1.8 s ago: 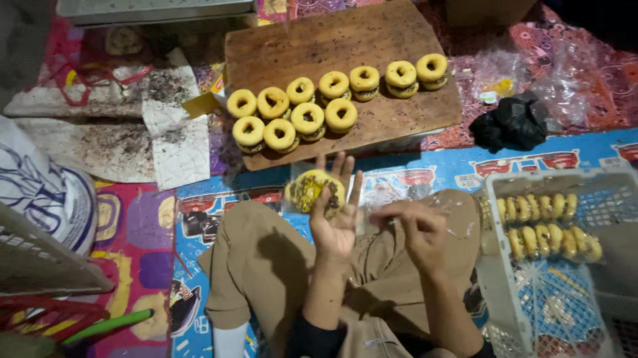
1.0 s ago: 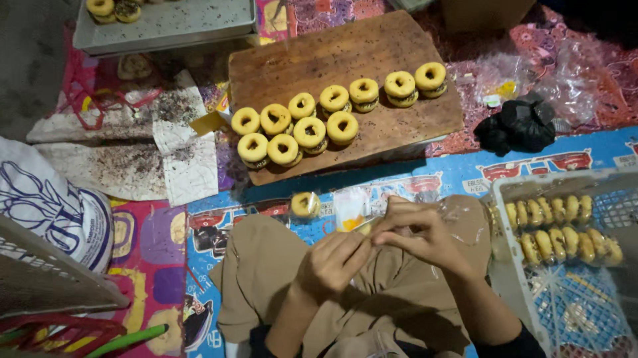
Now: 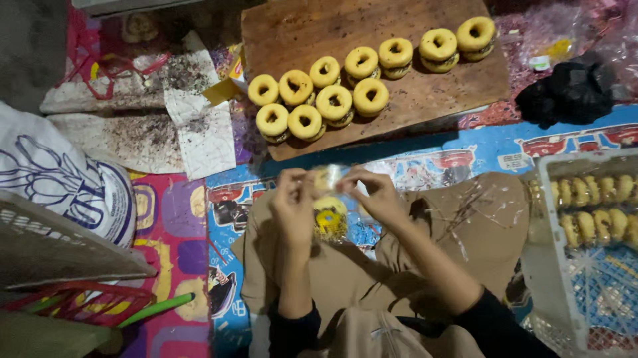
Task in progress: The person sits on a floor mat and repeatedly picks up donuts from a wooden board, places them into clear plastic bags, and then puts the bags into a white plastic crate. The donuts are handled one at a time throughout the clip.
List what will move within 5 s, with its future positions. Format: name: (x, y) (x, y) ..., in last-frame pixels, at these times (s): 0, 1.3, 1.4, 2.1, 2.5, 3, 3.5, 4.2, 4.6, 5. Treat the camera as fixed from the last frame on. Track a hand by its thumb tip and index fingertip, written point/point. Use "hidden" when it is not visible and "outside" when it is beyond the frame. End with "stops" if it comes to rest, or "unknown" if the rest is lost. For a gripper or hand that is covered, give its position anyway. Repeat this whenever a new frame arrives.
bagged sprinkle donut: (328, 215) (400, 201) (461, 220) (556, 272) (544, 270) (544, 266) hidden hidden hidden hidden
bagged yellow donut: (322, 180) (421, 204) (507, 226) (584, 276) (571, 272) (571, 258) (571, 258) hidden hidden hidden
bagged yellow donut: hidden (390, 217) (453, 248) (535, 274) (522, 270) (520, 271) hidden hidden hidden hidden
clear plastic bag with yellow logo: hidden hidden hidden hidden hidden hidden hidden hidden (399, 183) (322, 172)
left hand: (312, 178)/(309, 180) (373, 213)/(384, 205) (441, 263)/(446, 246) (403, 206)/(416, 200) (326, 209)/(341, 203) (338, 211)/(356, 213) (345, 208)/(337, 198) (366, 207)/(353, 197) (414, 211)/(418, 195) (304, 160)/(310, 160)
right hand: (342, 192)/(341, 177) (383, 234)/(385, 209) (449, 258)/(467, 204) (522, 282)/(568, 270) (521, 277)/(554, 270) outside (610, 221)/(610, 204) (372, 200)/(373, 199) (392, 211)/(385, 184) (354, 172)/(355, 154)

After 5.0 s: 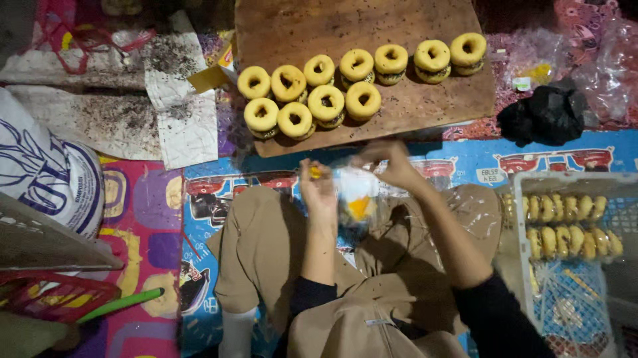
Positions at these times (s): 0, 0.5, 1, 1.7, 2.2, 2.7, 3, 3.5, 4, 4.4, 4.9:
chocolate sprinkle donut: (363, 98) (356, 156) (347, 184) (383, 273) (386, 229) (319, 234) (288, 240) (325, 185) stops
chocolate sprinkle donut: hidden (366, 108) (366, 108) (366, 108) (366, 108) (366, 108) (366, 108) (366, 108) (366, 108) (366, 108) (378, 120)
clear plastic bag with yellow logo: (318, 172) (297, 181) (340, 180) (381, 263) (384, 227) (319, 227) (288, 243) (325, 185) stops
clear plastic bag with yellow logo: hidden hidden hidden hidden hidden hidden hidden hidden (386, 195) (353, 189) (313, 189)
left hand: (301, 159)/(307, 159) (282, 180)/(292, 170) (336, 183)/(338, 152) (369, 230)/(367, 225) (372, 254)/(369, 253) (299, 193)/(299, 191) (273, 245)/(269, 248) (316, 191)/(308, 186) (405, 224)/(409, 209) (337, 182)/(345, 181) (287, 183)/(297, 180)
right hand: (353, 174)/(354, 156) (356, 177)/(369, 128) (366, 203)/(368, 184) (392, 237)/(387, 214) (380, 258)/(384, 253) (358, 217)/(341, 200) (307, 237)/(304, 243) (365, 205)/(363, 198) (386, 217)/(380, 204) (352, 227)/(347, 209) (377, 144)/(392, 125)

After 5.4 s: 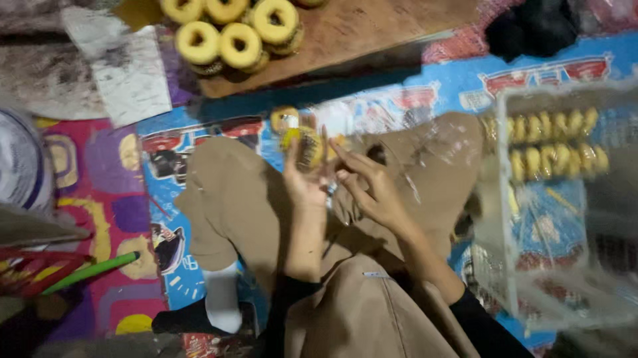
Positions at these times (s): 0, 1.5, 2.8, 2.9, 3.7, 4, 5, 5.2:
chocolate sprinkle donut: (305, 149) (366, 172) (335, 192) (337, 205) (269, 202) (254, 208) (287, 112) (288, 113)
clear plastic bag with yellow logo: (301, 147) (366, 170) (342, 185) (347, 195) (269, 191) (259, 209) (287, 112) (288, 113)
left hand: (295, 145)/(313, 128) (111, 86)/(95, 55) (334, 216)/(328, 214) (320, 229)/(320, 225) (234, 175)/(236, 177) (240, 209)/(239, 214) (294, 121)/(287, 114) (316, 132)/(303, 119)
right hand: (330, 183)/(330, 142) (380, 171)/(369, 154) (353, 213)/(351, 204) (367, 201)/(362, 191) (282, 158)/(284, 166) (292, 189)/(297, 195) (335, 129)/(337, 127) (344, 137)/(341, 136)

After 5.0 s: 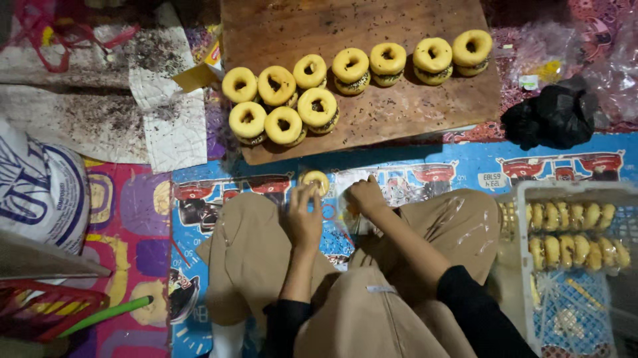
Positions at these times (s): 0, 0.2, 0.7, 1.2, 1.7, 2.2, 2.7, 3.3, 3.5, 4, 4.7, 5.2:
chocolate sprinkle donut: (317, 106) (317, 106) (317, 106) (303, 100) (324, 217) (325, 227) (385, 339) (396, 291) (338, 322) (288, 252) (335, 198) (633, 287)
clear plastic bag with yellow logo: hidden hidden (389, 172) (276, 199) (293, 189) (337, 206) (380, 299) (391, 263) (329, 275) (286, 258) (324, 201) (598, 283)
left hand: (320, 193)/(315, 186) (341, 205)/(330, 192) (343, 222)/(335, 184) (254, 196)/(264, 189) (268, 191)/(288, 173) (329, 215)/(343, 179) (347, 252)/(366, 255) (366, 300)/(372, 283) (309, 266)/(306, 253) (264, 263)/(259, 270) (323, 193)/(322, 198) (417, 267)/(412, 239)
right hand: (353, 198)/(356, 196) (362, 207)/(359, 205) (359, 231)/(372, 186) (309, 116)/(321, 93) (335, 236)/(343, 206) (358, 232)/(369, 229) (386, 281)/(373, 265) (391, 261)/(395, 250) (430, 220)/(431, 196) (316, 243)/(318, 253) (320, 203)/(346, 187) (573, 292)/(629, 278)

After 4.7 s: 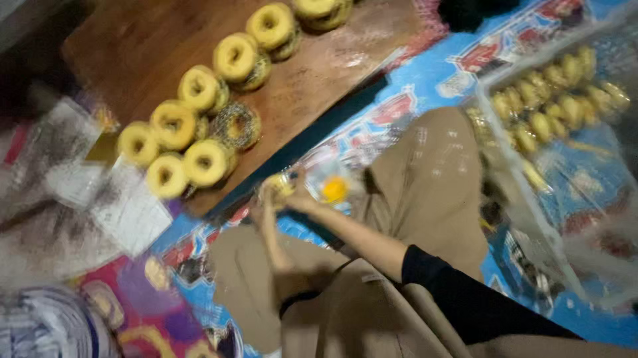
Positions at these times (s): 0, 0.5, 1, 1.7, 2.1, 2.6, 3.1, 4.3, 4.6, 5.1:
chocolate sprinkle donut: (278, 188) (581, 141) (544, 143) hidden hidden hidden hidden hidden hidden hidden
chocolate sprinkle donut: (236, 127) (236, 127) (236, 127) (236, 127) (236, 127) (236, 127) (222, 132) (305, 235) (342, 281) (266, 323)
clear plastic bag with yellow logo: (278, 188) (561, 142) (533, 144) hidden hidden hidden hidden hidden hidden hidden
clear plastic bag with yellow logo: hidden hidden hidden hidden (306, 200) (278, 211) (189, 252) (275, 299) (326, 341) outside
left hand: (272, 181)/(277, 184) (377, 225)/(364, 194) (265, 255)/(251, 244) (224, 272)/(213, 265) (285, 196)/(269, 190) (283, 228)/(258, 201) (189, 255)/(197, 237) (266, 239)/(256, 212) (326, 257)/(316, 254) (294, 305)/(283, 307)
right hand: (273, 194)/(292, 163) (541, 162)/(591, 120) (523, 142)/(559, 115) (311, 169)/(310, 165) (315, 182)/(308, 180) (305, 221)/(283, 187) (227, 150)/(226, 114) (311, 263)/(294, 261) (356, 238)/(340, 219) (319, 258)/(308, 249)

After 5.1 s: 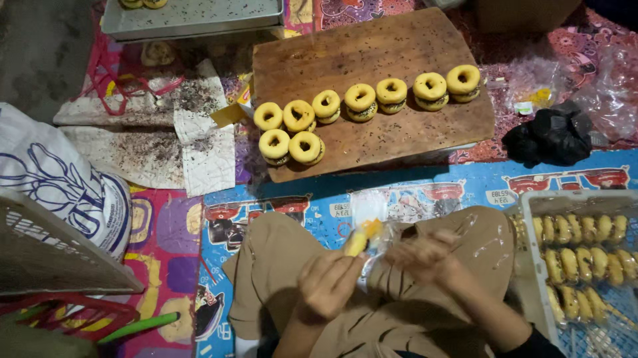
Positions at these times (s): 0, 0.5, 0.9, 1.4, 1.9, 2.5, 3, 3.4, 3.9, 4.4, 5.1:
chocolate sprinkle donut: (356, 243) (315, 253) (308, 283) (297, 219) (326, 199) stops
chocolate sprinkle donut: (304, 146) (304, 146) (304, 146) (304, 146) (304, 146) (304, 146) (292, 147) (292, 214) (319, 217) (324, 219) (404, 269)
clear plastic bag with yellow logo: (359, 243) (317, 248) (308, 283) (297, 222) (326, 199) stops
clear plastic bag with yellow logo: hidden hidden hidden hidden hidden (377, 213) (265, 219) (288, 216) (295, 203) (336, 213) (401, 262)
left hand: (357, 263)/(356, 253) (298, 227)/(294, 225) (289, 251)/(285, 252) (286, 237)/(278, 243) (314, 203)/(307, 207) (392, 228)/(391, 215) (248, 211)/(263, 200) (266, 213)/(273, 203) (283, 213)/(279, 194) (325, 222)/(329, 177) (394, 256)/(387, 246)
right hand: (378, 254)/(377, 239) (354, 238)/(344, 218) (395, 234)/(391, 221) (319, 231)/(320, 237) (368, 218)/(368, 209) (382, 234)/(375, 214) (294, 165)/(313, 134) (314, 234)/(317, 207) (340, 234)/(348, 207) (361, 231)/(356, 198) (425, 247)/(423, 225)

